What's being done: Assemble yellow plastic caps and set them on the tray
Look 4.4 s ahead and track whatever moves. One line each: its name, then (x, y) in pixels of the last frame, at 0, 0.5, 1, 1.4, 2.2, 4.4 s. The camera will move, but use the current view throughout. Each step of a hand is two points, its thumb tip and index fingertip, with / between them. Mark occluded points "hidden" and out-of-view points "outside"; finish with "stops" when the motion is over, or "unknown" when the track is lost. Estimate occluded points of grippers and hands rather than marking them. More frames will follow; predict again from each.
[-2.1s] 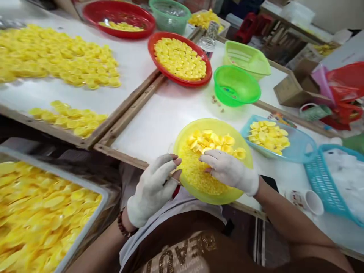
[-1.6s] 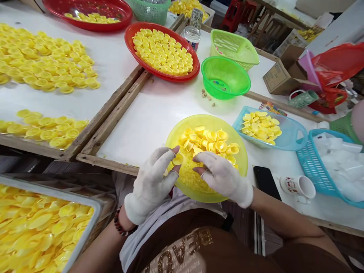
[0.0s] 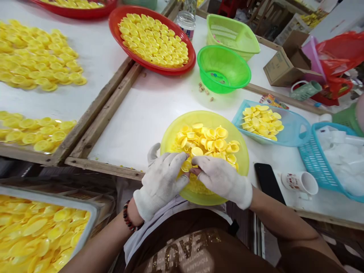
yellow plastic cap: (187, 165) (64, 109) (69, 112) (72, 114) stops
yellow plastic cap: hidden hidden (196, 154) (193, 162) (191, 158) hidden
left hand: (187, 169)/(188, 158) (91, 113)/(82, 110) unknown
right hand: (200, 170)/(200, 170) (198, 187)/(193, 183) (202, 157)/(199, 154) (201, 158)/(195, 155) (199, 169)/(194, 165) (194, 141)/(188, 143)

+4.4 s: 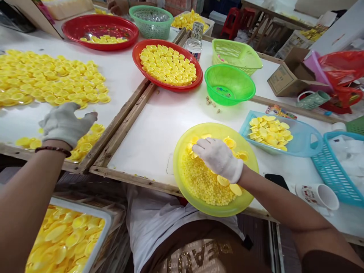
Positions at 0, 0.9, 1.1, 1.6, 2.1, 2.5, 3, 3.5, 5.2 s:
yellow plastic cap: hidden (193, 158) (197, 161) (203, 169) (201, 172) (198, 166) hidden hidden (80, 126)
left hand: (115, 108)/(107, 106) (190, 163)/(190, 153) (193, 166)/(197, 157) (197, 173)/(199, 167) (201, 174)/(202, 169) (198, 171)/(200, 162) unknown
right hand: (203, 151)/(197, 153) (201, 174)/(197, 170) (204, 192)/(201, 189) (209, 171)/(201, 166) (206, 172)/(206, 171) (214, 185)/(212, 183) (210, 183)/(207, 181) (212, 156)/(207, 156) (208, 168)/(205, 168)

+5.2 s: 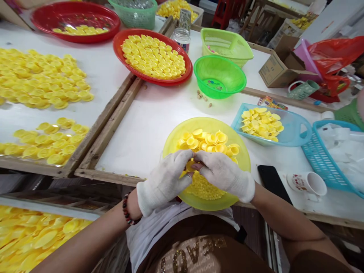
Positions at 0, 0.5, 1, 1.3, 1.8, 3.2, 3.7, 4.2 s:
yellow plastic cap: (190, 165) (141, 144) (84, 120) (84, 120) (84, 120) (84, 120) hidden hidden
yellow plastic cap: hidden hidden hidden (187, 158) (185, 163) hidden hidden (93, 115)
yellow plastic cap: hidden hidden hidden hidden hidden (212, 163) (193, 176) (189, 162)
right hand: (199, 164)/(196, 164) (201, 180)/(199, 178) (202, 143)/(195, 146) (200, 163)/(192, 162) (200, 183)/(194, 181) (213, 166)/(210, 163) (206, 173)/(204, 180) (200, 167)/(192, 171)

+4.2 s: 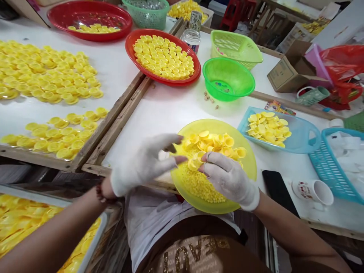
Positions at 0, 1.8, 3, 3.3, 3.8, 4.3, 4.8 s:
yellow plastic cap: hidden hidden (202, 159) (194, 162) (182, 154) (196, 164) (193, 165)
right hand: (206, 169)/(198, 172) (211, 181)/(206, 186) (202, 163)/(198, 156) (193, 167)/(193, 160) (195, 183)/(192, 174) (204, 166)/(200, 165) (203, 179)/(207, 176)

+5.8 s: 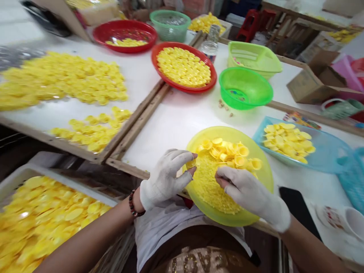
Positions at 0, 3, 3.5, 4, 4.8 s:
small pile of yellow caps: (96, 130) (96, 130) (27, 109) (69, 115) (69, 115)
left hand: (191, 167)/(194, 157) (122, 117)/(129, 111) (77, 120)/(79, 112) (113, 114)/(118, 114) (197, 152)/(198, 148)

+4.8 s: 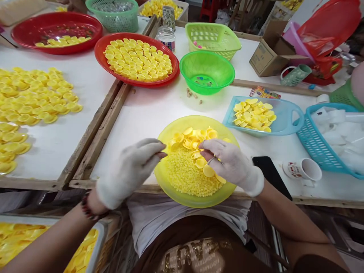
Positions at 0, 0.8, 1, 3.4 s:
yellow plastic cap: hidden (188, 162) (186, 167) (38, 171)
left hand: (161, 151)/(163, 146) (183, 167)/(183, 160) (184, 169)/(183, 163) unknown
right hand: (205, 156)/(201, 156) (196, 186)/(197, 177) (199, 180)/(197, 180) (198, 182)/(195, 180)

